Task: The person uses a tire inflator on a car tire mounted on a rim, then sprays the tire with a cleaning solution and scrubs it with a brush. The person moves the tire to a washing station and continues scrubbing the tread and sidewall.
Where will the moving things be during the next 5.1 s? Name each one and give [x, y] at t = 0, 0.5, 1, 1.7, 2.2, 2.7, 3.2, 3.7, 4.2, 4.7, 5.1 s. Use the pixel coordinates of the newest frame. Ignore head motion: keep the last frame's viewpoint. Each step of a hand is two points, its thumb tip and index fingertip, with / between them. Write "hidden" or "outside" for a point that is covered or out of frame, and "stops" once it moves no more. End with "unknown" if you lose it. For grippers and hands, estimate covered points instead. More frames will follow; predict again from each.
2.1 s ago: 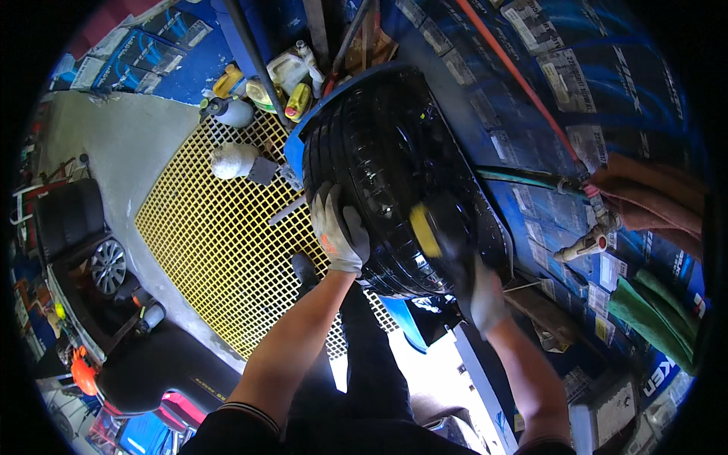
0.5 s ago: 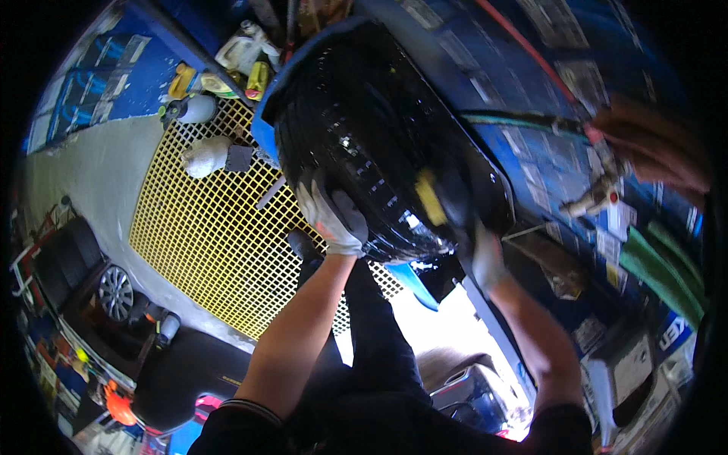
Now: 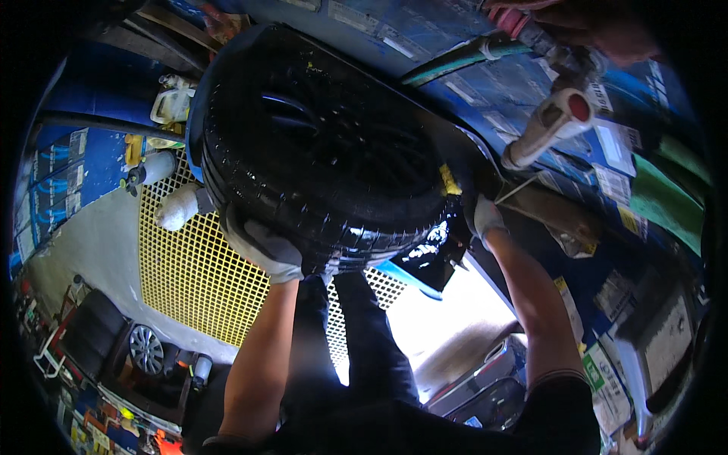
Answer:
black car tire on a dark rim: [328, 154] [331, 158] [320, 157] [313, 156] [318, 166] [325, 159] [314, 162] [314, 162] [322, 157] [326, 162] [321, 170]
black scrub brush with yellow bristles: [460, 184] [458, 167] [441, 141] [441, 141] [376, 184] [458, 184] [437, 214] [438, 203] [434, 192] [457, 169] [470, 181]
left hand: [282, 217]/[244, 205] [261, 217]/[231, 202] [267, 222]/[233, 202] [270, 204]/[239, 190] [258, 197]/[238, 186] [203, 211]/[218, 194] [220, 205]/[237, 187] [230, 204]/[242, 190] [209, 203]/[240, 178] [266, 266]/[285, 246] [218, 243]/[229, 223]
right hand: [467, 201]/[471, 199] [461, 185]/[459, 187] [443, 149]/[449, 151] [442, 146]/[448, 144] [413, 233]/[416, 213] [458, 184]/[457, 184] [460, 242]/[450, 225] [441, 222]/[436, 207] [438, 226]/[441, 205] [458, 196]/[456, 193] [470, 180]/[472, 171]

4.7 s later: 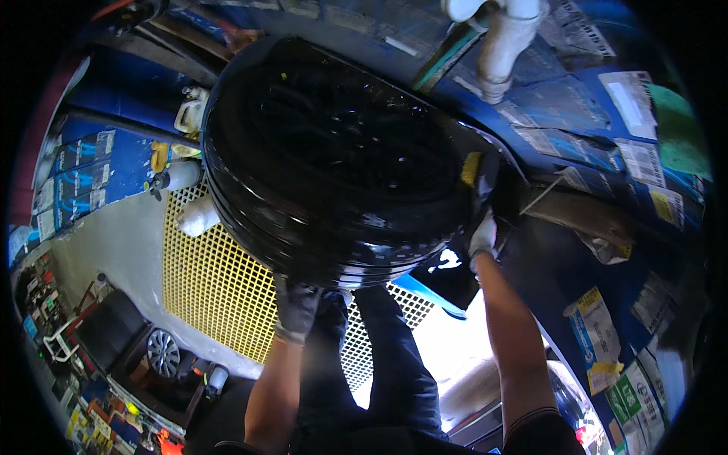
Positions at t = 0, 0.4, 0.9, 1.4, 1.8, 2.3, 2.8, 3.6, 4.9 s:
black car tire on a dark rim: [339, 168] [330, 173] [314, 175] [303, 182] [304, 176] [312, 172] [325, 169] [339, 163] [324, 167]
black scrub brush with yellow bristles: [480, 177] [494, 191] [287, 141] [349, 161] [415, 213] [432, 231] [431, 224] [458, 144] [478, 242]
left hand: [274, 271]/[296, 254] [224, 242]/[237, 223] [240, 227]/[243, 219] [249, 228]/[249, 225] [249, 230]/[250, 224] [247, 231]/[251, 222] [244, 233]/[248, 221] [228, 234]/[240, 214] [245, 232]/[253, 216]
right hand: [481, 206]/[480, 204] [495, 189]/[496, 180] [326, 157]/[336, 149] [375, 174]/[373, 166] [420, 230]/[416, 212] [439, 247]/[431, 219] [442, 228]/[428, 219] [467, 145]/[472, 144] [501, 259]/[489, 253]

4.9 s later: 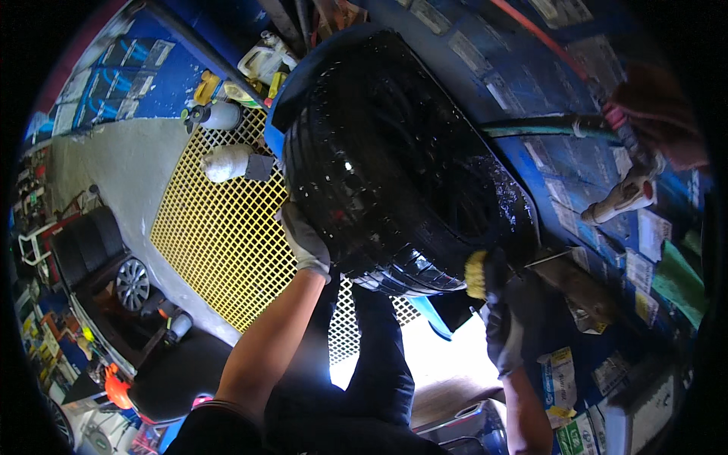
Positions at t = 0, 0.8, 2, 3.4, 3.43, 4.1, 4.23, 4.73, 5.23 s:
black scrub brush with yellow bristles: [489, 280] [383, 108] [427, 163] [493, 185] [493, 186] [503, 225] [499, 233] [490, 279] [426, 195]
left hand: [291, 202]/[303, 190] [304, 206]/[306, 195] [317, 211]/[314, 201] [290, 208]/[298, 192] [289, 207]/[298, 190] [294, 232]/[307, 215] [316, 266]/[314, 251] [287, 208]/[298, 195] [301, 209]/[301, 195]
right hand: [503, 300]/[494, 292] [415, 153]/[420, 152] [434, 167]/[431, 165] [501, 193]/[503, 192] [502, 190]/[503, 190] [500, 243]/[501, 239] [500, 235]/[502, 232] [494, 310]/[493, 298] [442, 236]/[448, 211]

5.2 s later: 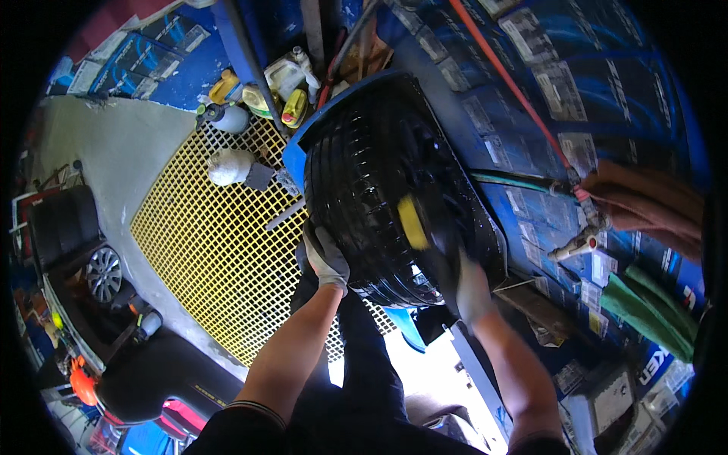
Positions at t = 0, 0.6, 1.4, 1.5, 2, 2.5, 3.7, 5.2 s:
black scrub brush with yellow bristles: [429, 227] [436, 212] [407, 191] [437, 258] [470, 218] [476, 252] [440, 243] [404, 154]
left hand: [318, 226]/[314, 213] [329, 229]/[313, 220] [315, 227]/[310, 214] [325, 229]/[311, 211] [300, 219]/[307, 204] [298, 221]/[328, 210] [314, 226]/[317, 213] [317, 235]/[316, 224]
right hand: [439, 261]/[443, 242] [438, 236]/[442, 219] [423, 225]/[422, 217] [448, 291]/[450, 279] [480, 220]/[483, 221] [472, 272]/[467, 264] [453, 261]/[448, 251] [417, 179]/[414, 182]

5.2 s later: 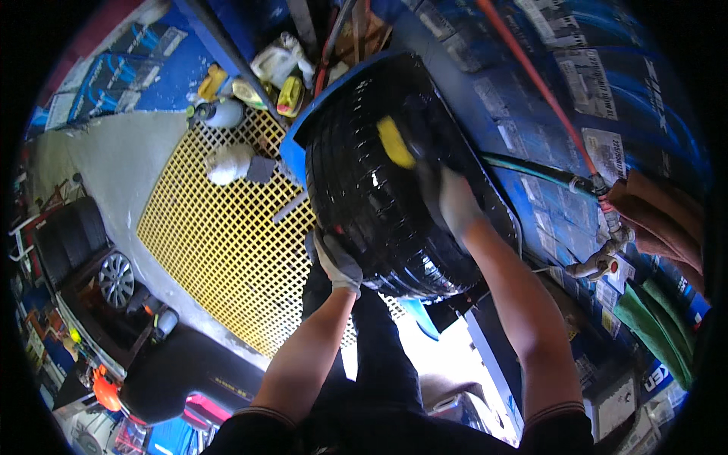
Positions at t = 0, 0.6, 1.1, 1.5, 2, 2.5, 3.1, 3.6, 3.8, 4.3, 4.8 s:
black scrub brush with yellow bristles: [411, 144] [474, 248] [483, 243] [492, 248] [381, 103] [392, 110] [492, 228] [490, 237] [488, 232] [494, 245] [395, 129]
left hand: [323, 234]/[321, 220] [290, 182]/[328, 174] [296, 256]/[297, 245] [295, 220]/[308, 206] [313, 224]/[304, 211] [322, 225]/[310, 210] [304, 230]/[300, 212] [295, 193]/[328, 184] [292, 218]/[318, 203] [300, 212]/[319, 200] [311, 217]/[307, 204]
right hand: [426, 173]/[423, 174] [460, 281]/[475, 277] [476, 256]/[469, 261] [483, 272]/[487, 260] [393, 122]/[395, 130] [404, 123]/[404, 138] [491, 234]/[494, 236] [489, 255]/[485, 250] [484, 256]/[479, 246] [500, 260]/[492, 254] [413, 152]/[412, 153]

